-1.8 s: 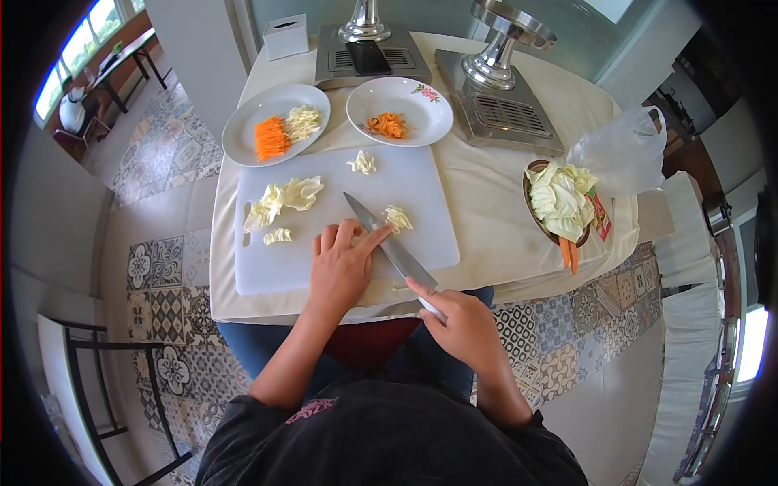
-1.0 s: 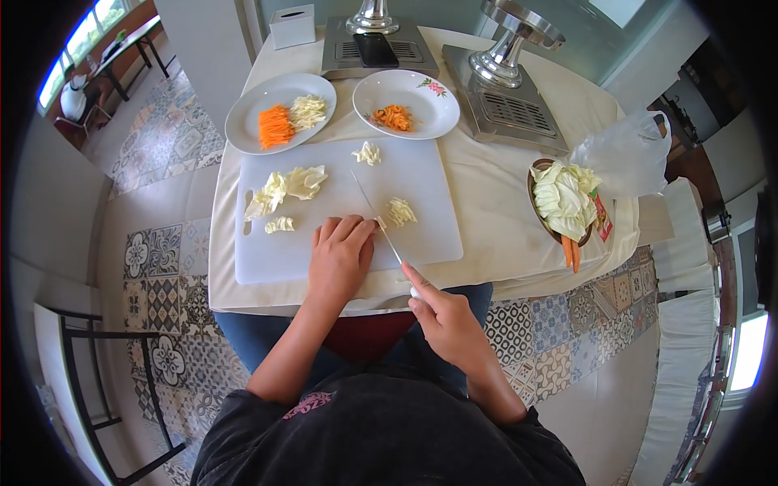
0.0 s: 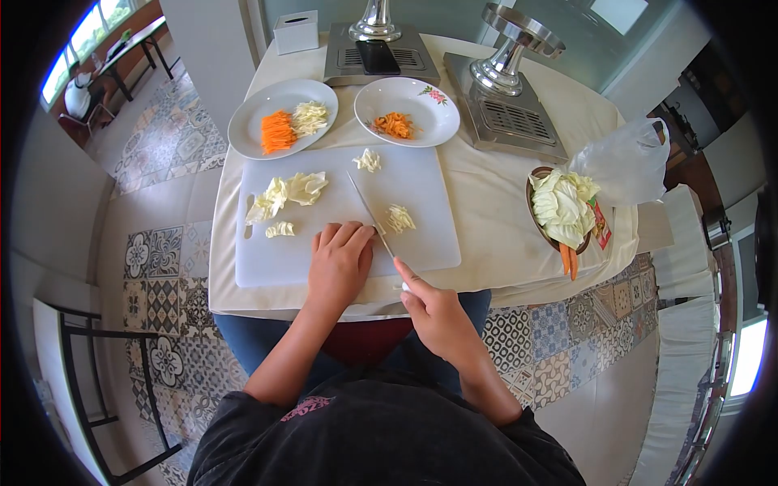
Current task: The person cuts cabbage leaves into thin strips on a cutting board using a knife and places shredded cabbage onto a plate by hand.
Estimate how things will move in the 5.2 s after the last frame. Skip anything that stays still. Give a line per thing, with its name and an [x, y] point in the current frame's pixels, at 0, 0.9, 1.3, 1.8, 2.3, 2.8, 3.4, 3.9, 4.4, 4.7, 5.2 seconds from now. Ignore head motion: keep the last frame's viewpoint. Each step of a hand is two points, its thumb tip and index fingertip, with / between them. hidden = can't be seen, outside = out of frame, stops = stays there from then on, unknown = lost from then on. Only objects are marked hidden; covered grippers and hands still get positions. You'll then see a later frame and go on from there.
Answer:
white-handled kitchen knife: [383, 238] [402, 241] [388, 245] [398, 254] [390, 246] [406, 249] [438, 247] [461, 259] [453, 279] [449, 282] [441, 274]
left hand: [367, 244]/[371, 232] [366, 246]/[370, 236] [367, 245]/[373, 232] [366, 247]/[374, 230] [364, 247]/[371, 229] [347, 250]/[349, 222] [368, 248]/[372, 231] [387, 227]/[412, 199] [389, 224]/[411, 208] [384, 224]/[410, 216] [386, 226]/[406, 216]
right hand: [405, 295]/[398, 259] [427, 302]/[420, 266] [412, 302]/[404, 263] [425, 313]/[415, 275] [413, 300]/[405, 261] [425, 304]/[420, 266] [446, 300]/[447, 275] [481, 299]/[472, 289] [474, 309]/[463, 303] [472, 313]/[460, 306] [476, 312]/[461, 298]

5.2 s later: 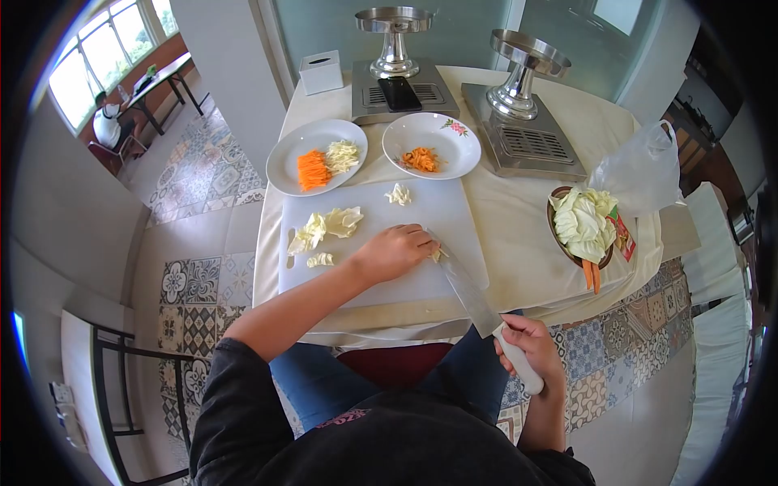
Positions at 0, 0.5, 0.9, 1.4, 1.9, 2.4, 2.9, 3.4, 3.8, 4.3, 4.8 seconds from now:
white-handled kitchen knife: [469, 296] [444, 240] [392, 178] [390, 168] [426, 181] [491, 246] [494, 294] [479, 299] [483, 294] [493, 280] [475, 265]
bunch of shredded cabbage: [435, 252] [397, 192] [345, 147] [343, 154] stops
few loose cabbage strips: hidden [425, 249] [425, 249] [425, 249] [425, 249] [425, 249] [425, 249] [429, 251] [430, 249] [384, 196] [346, 154]
left hand: [418, 254]/[435, 244] [385, 200]/[399, 186] [339, 151]/[347, 143] [334, 158]/[338, 146] [378, 181]/[368, 181] [406, 208]/[401, 210] [405, 233]/[410, 220] [417, 258]/[429, 242] [425, 256]/[429, 244] [431, 248]/[423, 245] [343, 154]/[342, 153]
right hand: [503, 330]/[489, 318] [477, 264]/[463, 257] [407, 179]/[401, 180] [407, 183]/[402, 180] [442, 199]/[437, 190] [506, 282]/[503, 264] [529, 357]/[523, 320] [527, 361]/[514, 326] [538, 361]/[526, 327] [520, 341]/[520, 307] [488, 313]/[491, 284]

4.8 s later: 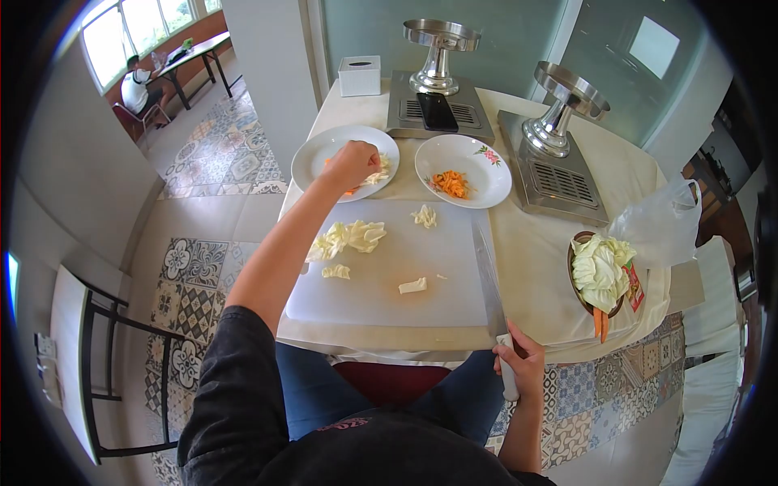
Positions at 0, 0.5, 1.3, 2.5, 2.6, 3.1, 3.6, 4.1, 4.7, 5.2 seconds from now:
white-handled kitchen knife: [491, 299] [492, 305] [493, 308] [461, 316] [455, 317] [441, 312] [439, 309] stops
left hand: [374, 165]/[373, 163] [422, 245]/[419, 239] [414, 211]/[406, 209] [418, 297]/[421, 283] stops
right hand: [496, 348]/[503, 320] [495, 353]/[502, 323] [496, 359]/[504, 330] [466, 365]/[474, 325] [461, 366]/[469, 323] [450, 367]/[451, 328] [445, 369]/[449, 328] [443, 372]/[448, 328] [448, 365]/[450, 325] [449, 366]/[450, 326]

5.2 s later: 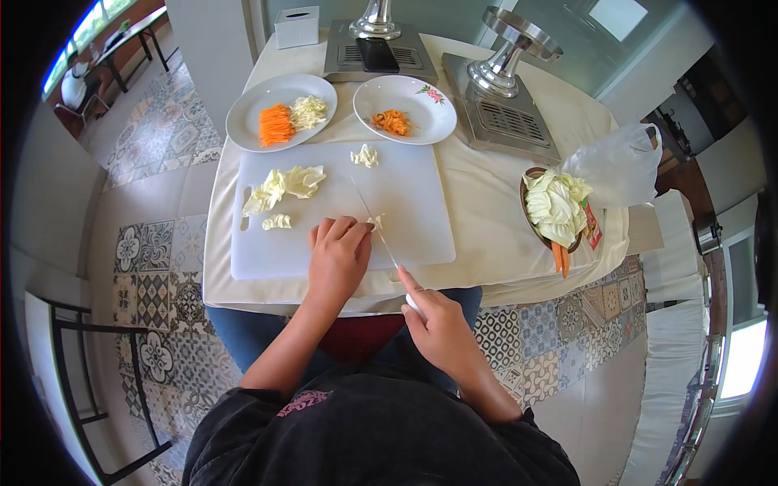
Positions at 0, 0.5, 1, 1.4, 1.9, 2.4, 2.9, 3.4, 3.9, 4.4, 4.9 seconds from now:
white-handled kitchen knife: [385, 244] [390, 253] [383, 242] [392, 246] [400, 237] [418, 219] [428, 235] [413, 235] [404, 229] [397, 214] [402, 222]
rolled cabbage leaf: [371, 222] [370, 223] [365, 227] [368, 225] [374, 217] [375, 221] [379, 202] stops
left hand: [366, 236]/[369, 229] [364, 236]/[369, 228] [364, 237]/[364, 231] [365, 237]/[367, 229] [367, 229]/[372, 221] [384, 231]/[382, 210] [393, 209]/[387, 194] [376, 211]/[379, 205] stops
right hand: [406, 309]/[401, 265] [409, 315]/[406, 272] [402, 302]/[391, 261] [413, 306]/[405, 263] [416, 300]/[410, 257] [427, 280]/[428, 233] [441, 295]/[440, 250] [430, 294]/[425, 249] [422, 286]/[417, 243] [413, 265]/[407, 229] [427, 277]/[413, 241]

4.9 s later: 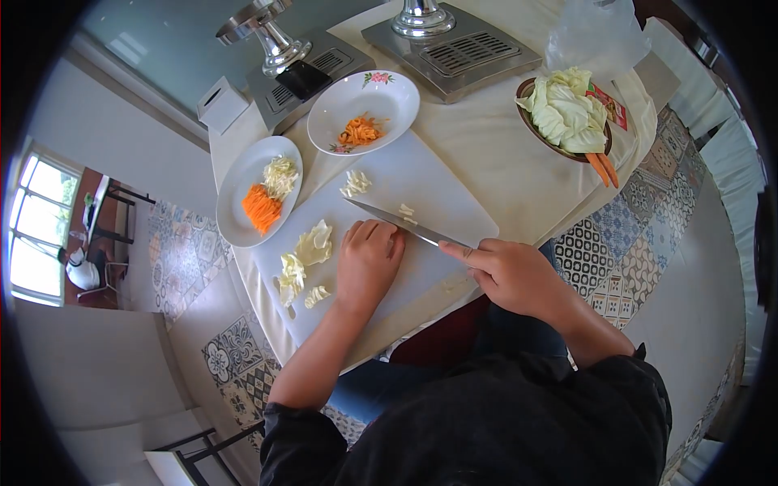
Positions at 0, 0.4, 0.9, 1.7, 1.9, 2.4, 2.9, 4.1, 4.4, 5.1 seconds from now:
white-handled kitchen knife: [423, 233] [429, 231] [426, 228] [428, 227] [432, 228] [430, 237] [437, 242] [421, 237] [421, 238] [430, 243]
left hand: [397, 236]/[392, 231] [395, 241]/[404, 223] [397, 239]/[388, 214] [400, 240]/[401, 206] [399, 241]/[390, 218] [406, 241]/[402, 236] stops
right hand: [478, 272]/[444, 245] [484, 266]/[448, 246] [482, 264]/[447, 240] [485, 261]/[450, 242] [486, 264]/[454, 237] [482, 279]/[450, 243] [492, 293]/[459, 254] [479, 279]/[444, 249] [478, 283]/[445, 252] [486, 288]/[453, 253]

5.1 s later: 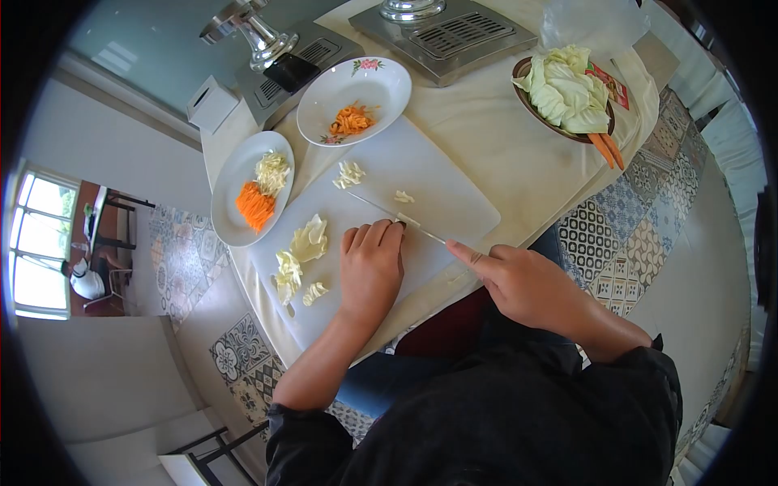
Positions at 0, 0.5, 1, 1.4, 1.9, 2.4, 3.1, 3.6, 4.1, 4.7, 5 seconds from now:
white-handled kitchen knife: [428, 233] [412, 226] [424, 226] [417, 231] [424, 235] [422, 234] [420, 232] [418, 232] [418, 235] [408, 230] [416, 234]
right hand: [489, 279]/[452, 243] [473, 267]/[436, 236] [480, 269]/[445, 238] [476, 275]/[440, 243] [485, 279]/[449, 246] [479, 276]/[445, 243] [476, 272]/[441, 240] [475, 273]/[441, 240] [478, 280]/[443, 245] [465, 267]/[430, 236] [474, 272]/[438, 243]

